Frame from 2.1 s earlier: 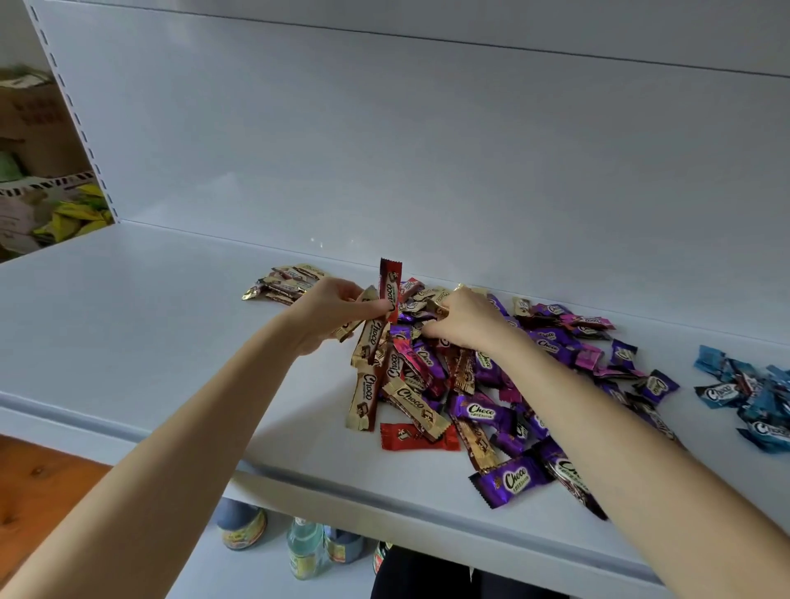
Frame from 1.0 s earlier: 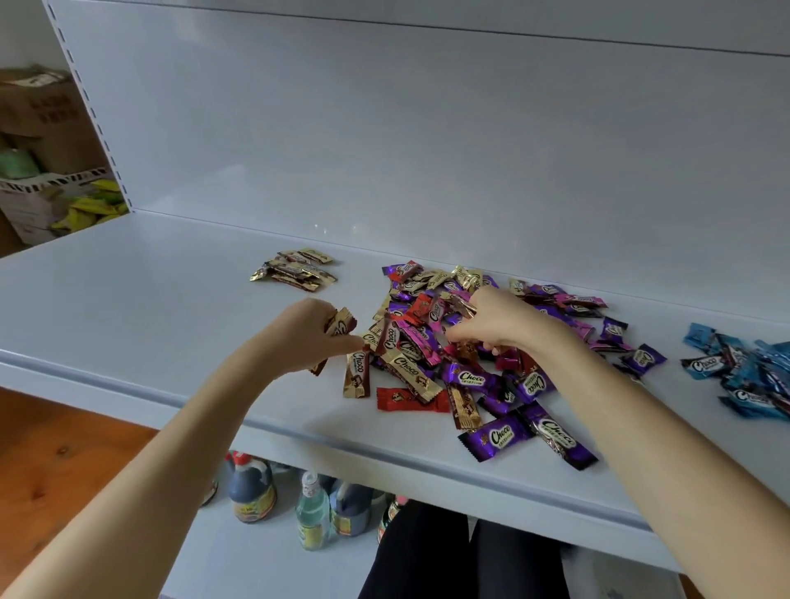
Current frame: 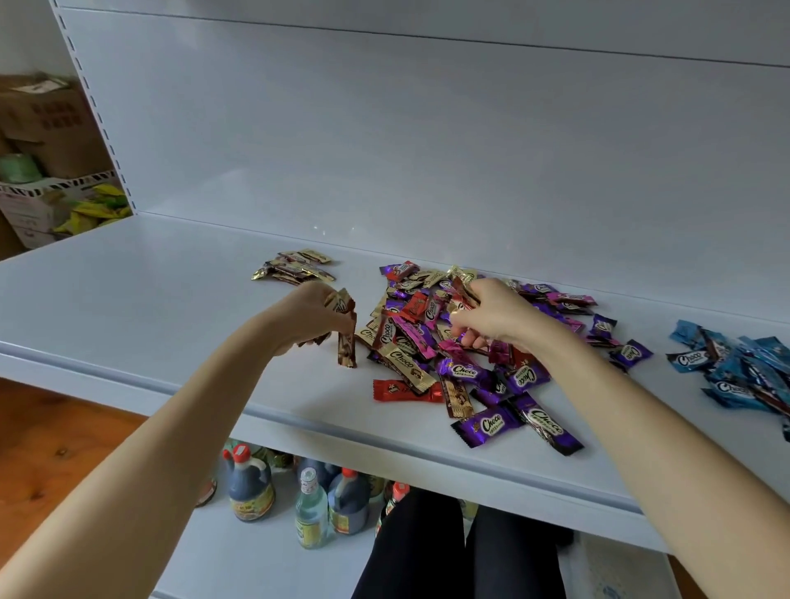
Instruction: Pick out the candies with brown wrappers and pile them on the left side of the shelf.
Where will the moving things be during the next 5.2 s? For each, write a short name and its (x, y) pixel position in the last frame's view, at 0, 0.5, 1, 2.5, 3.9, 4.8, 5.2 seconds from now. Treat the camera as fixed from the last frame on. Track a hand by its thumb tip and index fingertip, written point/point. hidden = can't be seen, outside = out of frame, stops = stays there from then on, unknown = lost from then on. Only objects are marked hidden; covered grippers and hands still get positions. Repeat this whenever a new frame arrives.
bunch of brown-wrapped candies: (341, 316) (357, 326) (268, 264) (257, 283) stops
bunch of brown-wrapped candies: (463, 294) (426, 322) (340, 249) (297, 271) stops
bunch of brown-wrapped candies: hidden hidden hidden hidden (384, 268) (427, 256) (446, 275)
bunch of brown-wrapped candies: hidden hidden hidden (459, 274) (426, 273) (470, 266) (491, 264)
left hand: (350, 328)/(341, 328) (376, 343)/(365, 335) (278, 266)/(263, 270) (402, 304)/(381, 303) (400, 285)/(382, 281) (434, 253)/(417, 269) (452, 300)/(431, 289)
right hand: (455, 321)/(454, 291) (417, 345)/(429, 341) (336, 251)/(342, 253) (451, 276)/(462, 269) (422, 278)/(432, 279) (449, 288)/(477, 281) (479, 280)/(490, 274)

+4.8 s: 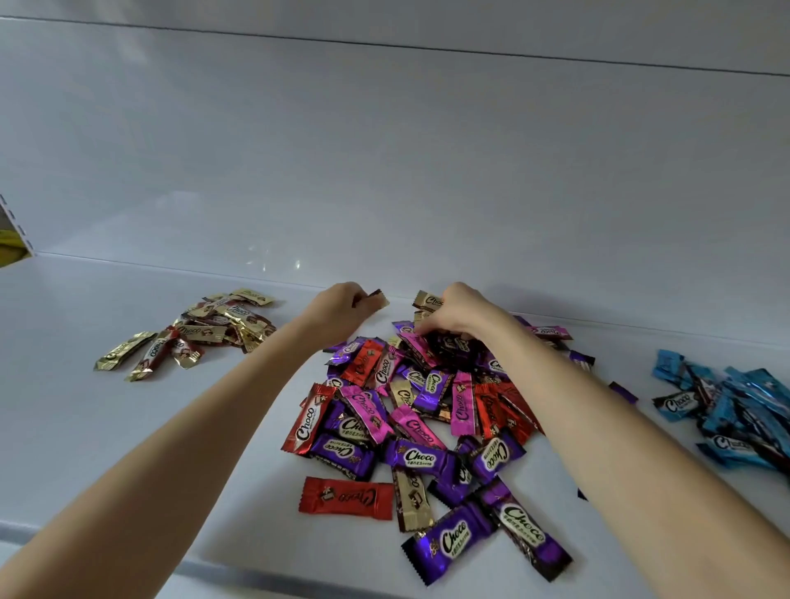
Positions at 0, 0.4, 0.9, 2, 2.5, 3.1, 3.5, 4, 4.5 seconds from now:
bunch of brown-wrapped candies: (374, 300) (399, 321) (383, 306) (332, 318) (250, 315) (179, 326) (167, 352) stops
bunch of brown-wrapped candies: (428, 303) (451, 299) (434, 305) (419, 315) (336, 277) (239, 305) (226, 318) stops
left hand: (384, 294)/(366, 312) (408, 346)/(383, 337) (387, 315)/(374, 311) (336, 319)/(338, 322) (255, 314)/(243, 320) (200, 339)/(177, 301) (270, 358)/(262, 331) (398, 450)/(380, 448) (414, 476)/(367, 476)
right hand: (405, 331)/(438, 320) (439, 320)/(452, 312) (425, 324)/(449, 320) (405, 339)/(436, 328) (324, 300)/(334, 300) (214, 323)/(239, 289) (311, 315)/(316, 306) (454, 392)/(449, 388) (389, 389)/(437, 383)

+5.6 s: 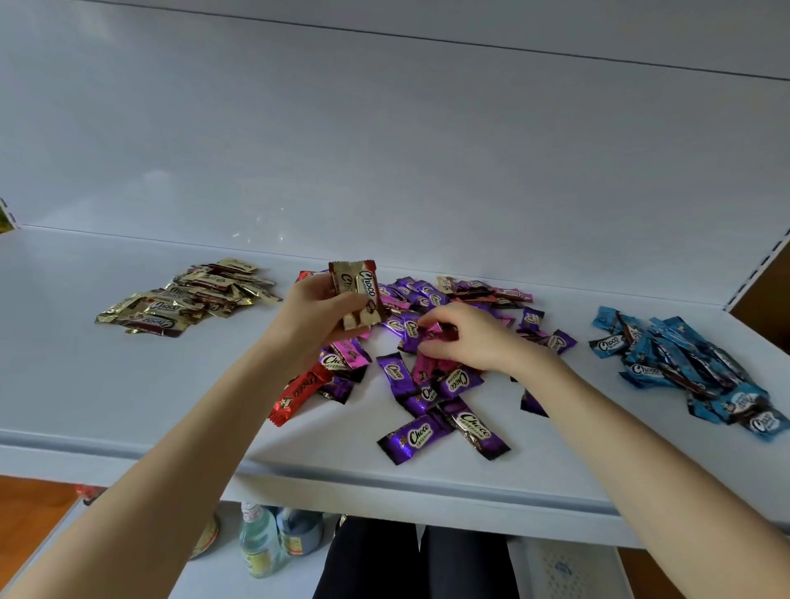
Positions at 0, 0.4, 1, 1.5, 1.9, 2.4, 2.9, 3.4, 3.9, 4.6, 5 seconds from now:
stack of brown-wrapped candies: (354, 293) (356, 288) (371, 286) (394, 265) (376, 269) (404, 277) (401, 281) (405, 286) (408, 285) (400, 289) (401, 286)
left hand: (366, 296)/(368, 289) (366, 293)/(370, 285) (396, 290)/(395, 298) (404, 266)/(409, 268) (395, 272)/(383, 285) (416, 275)/(417, 282) (417, 271)/(418, 283) (419, 287)/(423, 290) (440, 289)/(430, 299) (412, 276)/(418, 281) (427, 280)/(422, 293)
right hand: (418, 346)/(414, 325) (440, 341)/(459, 340) (442, 312)/(440, 324) (458, 274)/(457, 283) (442, 276)/(457, 280) (457, 303)/(453, 311) (454, 339)/(475, 338) (457, 333)/(484, 336) (457, 312)/(454, 319) (474, 338)/(472, 330) (469, 319)/(471, 323)

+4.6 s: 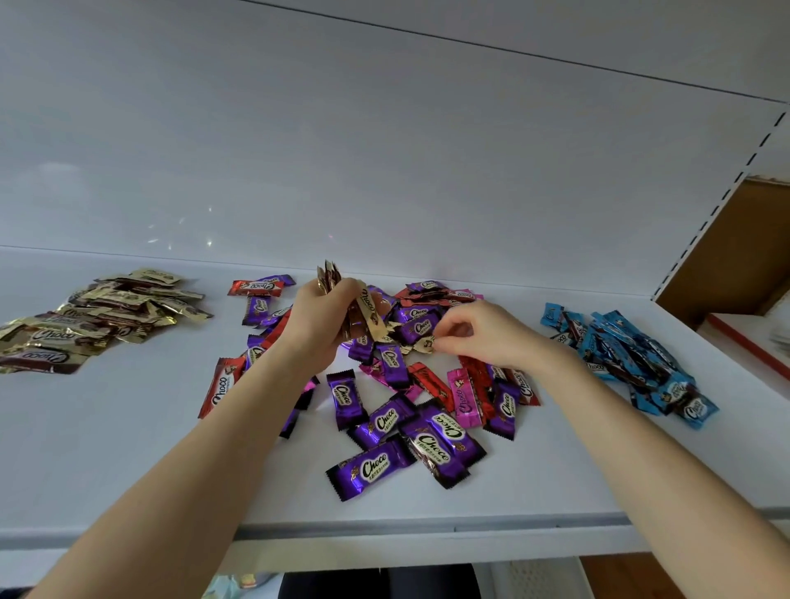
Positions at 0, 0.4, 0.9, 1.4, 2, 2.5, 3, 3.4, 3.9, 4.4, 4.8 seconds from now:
stack of brown-wrapped candies: (347, 300) (347, 297) (344, 289) (337, 292) (329, 288) (328, 291) (345, 298) (354, 301) (277, 260) (80, 294) (88, 346)
brown-wrapped candy: hidden hidden hidden hidden hidden (401, 296) (373, 310) (377, 315) hidden hidden hidden
brown-wrapped candy: hidden hidden hidden hidden hidden (420, 334) (414, 334) (396, 301) (310, 258) hidden hidden
left hand: (359, 284)/(366, 291) (376, 289)/(371, 303) (366, 279)/(367, 288) (373, 281)/(366, 293) (352, 283)/(348, 281) (360, 285)/(350, 287) (368, 284)/(362, 282) (385, 289)/(382, 288) (299, 243)/(286, 239) (116, 274)/(90, 267) (143, 287)/(67, 251)
right hand: (428, 346)/(426, 337) (422, 326)/(424, 329) (389, 318)/(389, 323) (411, 316)/(408, 311) (398, 329)/(395, 309) (419, 292)/(416, 303) (419, 334)/(415, 329) (398, 289)/(390, 287) (328, 328)/(321, 318) (225, 397)/(225, 361) (234, 398)/(228, 362)

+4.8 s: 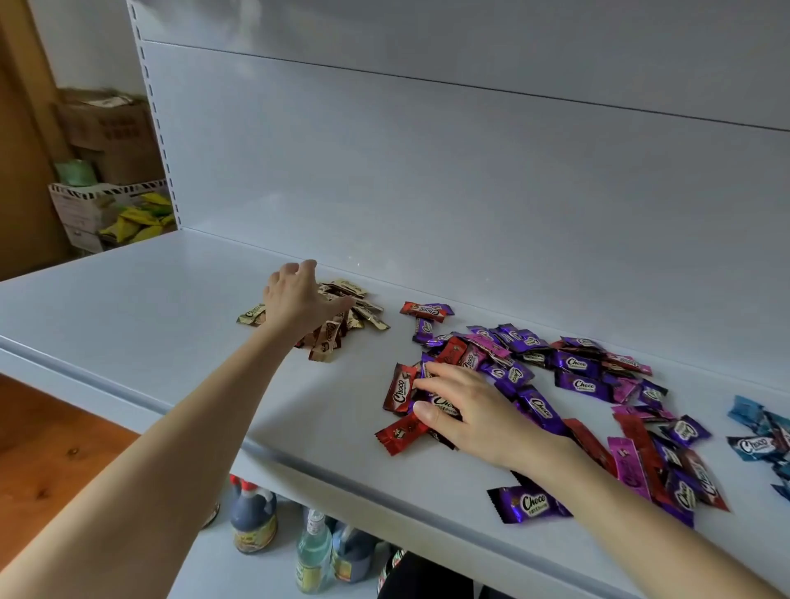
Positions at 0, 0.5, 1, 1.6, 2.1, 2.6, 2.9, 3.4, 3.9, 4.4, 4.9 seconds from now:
small bunch of brown-wrapped candies: hidden hidden hidden hidden (454, 345) (469, 350) (484, 309) (498, 309) (475, 304) (474, 301) (532, 332)
red Choco candy: (402, 432) (479, 463) (503, 456) stops
purple Choco candy: hidden hidden (452, 378) (475, 324) (513, 399) (513, 399) (513, 399) (513, 399) hidden hidden hidden
left hand: (351, 295)/(310, 260) (434, 362)/(422, 346) (449, 399)/(446, 361) (482, 354)/(473, 336) (456, 351)/(444, 355) (475, 368)/(459, 357) (481, 325)/(483, 324) (504, 320)/(499, 325) (495, 313)/(474, 320) (483, 306)/(484, 311) (544, 340)/(539, 341)
right hand: (413, 401)/(406, 370) (492, 434)/(473, 411) (531, 421)/(512, 408) (569, 391)/(551, 389) (571, 383)/(555, 383) (584, 369)/(570, 368) (551, 390)/(543, 368) (571, 367)/(563, 366) (509, 355)/(496, 346) (581, 393)/(565, 374) (667, 480)/(647, 446)

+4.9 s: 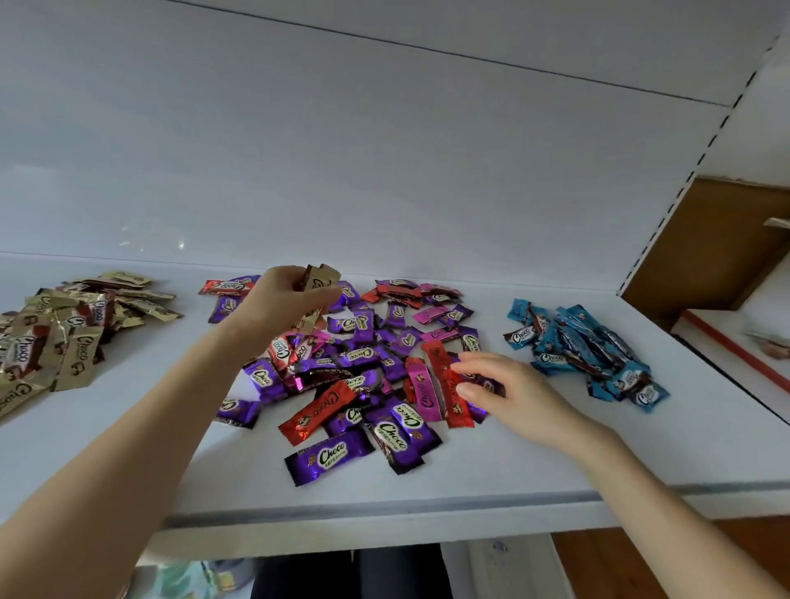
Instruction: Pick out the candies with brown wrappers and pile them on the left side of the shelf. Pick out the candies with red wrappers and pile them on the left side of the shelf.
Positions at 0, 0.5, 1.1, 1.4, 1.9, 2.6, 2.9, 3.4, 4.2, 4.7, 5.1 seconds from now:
small bunch of brown-wrapped candies: (318, 284) (288, 285) (190, 270) (75, 281) (89, 292) (66, 336) stops
red Choco candy: (317, 413) (317, 413) (317, 413) (317, 413) (317, 413) (317, 413) (317, 413) (317, 413) (304, 404) (368, 309) (374, 308)
red Choco candy with white label: (235, 362) (235, 362) (235, 362) (235, 362) (235, 362) (301, 378) (329, 337) (333, 332) (316, 374) (371, 297) (370, 298)
red Choco candy with white label: (223, 288) (223, 288) (223, 288) (223, 288) (223, 288) (233, 285) (229, 262) (264, 302) (292, 379) (365, 289) (374, 296)
red Choco candy with white label: hidden hidden hidden hidden hidden hidden hidden hidden (397, 318) (389, 310) (382, 298)
left hand: (339, 289)/(334, 292) (309, 286)/(301, 281) (220, 275)/(210, 268) (108, 285)/(79, 301) (108, 288)/(83, 261) (211, 288)/(231, 281) (233, 277)/(238, 268) (307, 307)/(307, 311) (324, 404)/(301, 399) (386, 293)/(386, 302) (398, 313)/(388, 318)
right hand: (457, 385)/(443, 361) (390, 437)/(380, 370) (265, 399)/(268, 347) (174, 421)/(169, 386) (163, 398)/(171, 391) (256, 371)/(262, 357) (300, 315)/(295, 307) (317, 313)/(317, 313) (403, 321)/(394, 318) (428, 340)/(462, 369) (424, 362)/(451, 376)

